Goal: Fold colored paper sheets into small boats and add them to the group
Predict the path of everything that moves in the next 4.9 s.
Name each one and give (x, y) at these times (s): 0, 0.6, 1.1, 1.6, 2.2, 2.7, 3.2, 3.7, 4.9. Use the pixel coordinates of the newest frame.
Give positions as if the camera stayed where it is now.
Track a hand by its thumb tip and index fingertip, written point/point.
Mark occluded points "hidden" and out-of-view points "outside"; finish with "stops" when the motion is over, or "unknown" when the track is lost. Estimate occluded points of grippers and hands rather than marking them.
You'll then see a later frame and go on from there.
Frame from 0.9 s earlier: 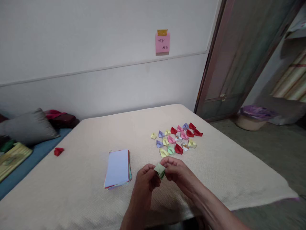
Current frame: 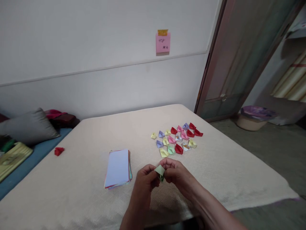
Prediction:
light green paper boat: (160, 171) (160, 170) (160, 170) (159, 171) (159, 177) (159, 180) (157, 183) (160, 167) (158, 174)
left hand: (161, 171)/(160, 174) (158, 172)/(158, 173) (158, 168)/(158, 172) (160, 167)/(157, 169) (160, 172)/(157, 171) (160, 170)/(157, 171) (158, 175)/(155, 171) (163, 170)/(155, 161) (156, 169)/(154, 162)
right hand: (167, 177)/(161, 169) (164, 175)/(161, 171) (159, 172)/(160, 168) (160, 173)/(158, 166) (162, 176)/(152, 168) (166, 178)/(155, 179) (165, 180)/(156, 181) (166, 168)/(164, 171) (161, 167)/(161, 172)

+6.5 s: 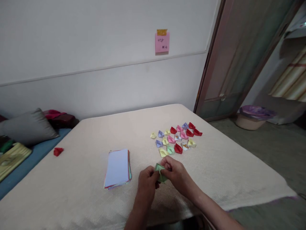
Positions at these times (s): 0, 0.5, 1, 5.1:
light green paper boat: (161, 172) (161, 172) (158, 167) (199, 140)
right hand: (163, 170)/(163, 170) (163, 163)/(163, 164) (162, 169)/(164, 173) (180, 166)/(179, 169)

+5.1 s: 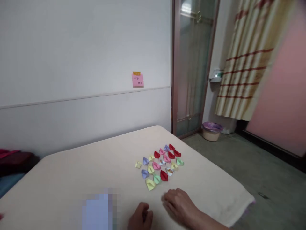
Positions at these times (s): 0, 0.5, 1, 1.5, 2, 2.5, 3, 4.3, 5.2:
lavender paper sheet: (98, 212) (98, 212) (97, 207) (100, 205) (96, 205) (143, 205) (146, 201) (144, 194) (146, 196)
right hand: (169, 199)/(168, 203) (142, 210)/(141, 216) (150, 213)/(151, 219) (152, 216)/(151, 223) (150, 215)/(149, 220) (153, 197)/(148, 192) (155, 196)/(153, 186) (155, 195)/(159, 191) (155, 192)/(153, 185)

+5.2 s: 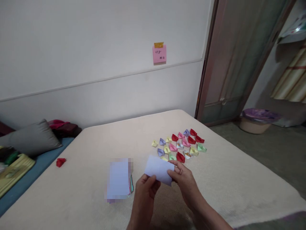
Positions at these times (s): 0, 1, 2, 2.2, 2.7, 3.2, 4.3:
lavender paper sheet: (159, 170) (153, 168) (154, 168) (154, 169) (156, 168) (157, 170) (156, 168)
left hand: (156, 173)/(157, 173) (149, 170)/(150, 173) (148, 172)/(141, 162) (150, 173)/(144, 163) (154, 174)/(150, 166) (160, 178)/(151, 166) (152, 174)/(142, 165)
right hand: (168, 169)/(167, 163) (168, 172)/(168, 160) (166, 179)/(161, 177) (164, 178)/(161, 177) (164, 173)/(166, 178) (164, 172)/(168, 176) (163, 176)/(163, 163)

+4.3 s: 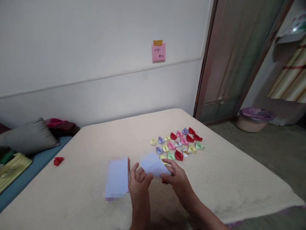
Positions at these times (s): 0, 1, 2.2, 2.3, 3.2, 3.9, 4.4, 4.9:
lavender paper sheet: (154, 165) (156, 165) (157, 165) (157, 165) (155, 171) stops
left hand: (151, 172)/(140, 163) (151, 170)/(152, 172) (155, 174)/(146, 165) (155, 174)/(147, 165) (158, 178)/(156, 170) (154, 174)/(154, 175) (154, 175)/(155, 175) (155, 175)/(156, 174)
right hand: (161, 174)/(162, 161) (162, 171)/(162, 157) (162, 171)/(166, 172) (162, 171)/(166, 171) (162, 174)/(163, 165) (162, 173)/(165, 164) (163, 173)/(165, 167) (161, 174)/(159, 170)

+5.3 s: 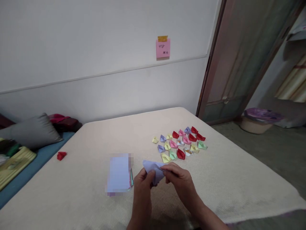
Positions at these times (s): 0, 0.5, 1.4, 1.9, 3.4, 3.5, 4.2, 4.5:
left hand: (155, 170)/(157, 171) (148, 168)/(148, 169) (142, 164)/(147, 165) (147, 169)/(146, 169) (150, 171)/(148, 170) (150, 171)/(148, 169) (150, 172)/(150, 174) (149, 170)/(150, 163)
right hand: (164, 171)/(160, 170) (164, 172)/(160, 169) (164, 171)/(161, 169) (165, 172)/(161, 170) (165, 169)/(167, 169) (165, 170)/(166, 169) (168, 166)/(166, 169) (168, 166)/(167, 170)

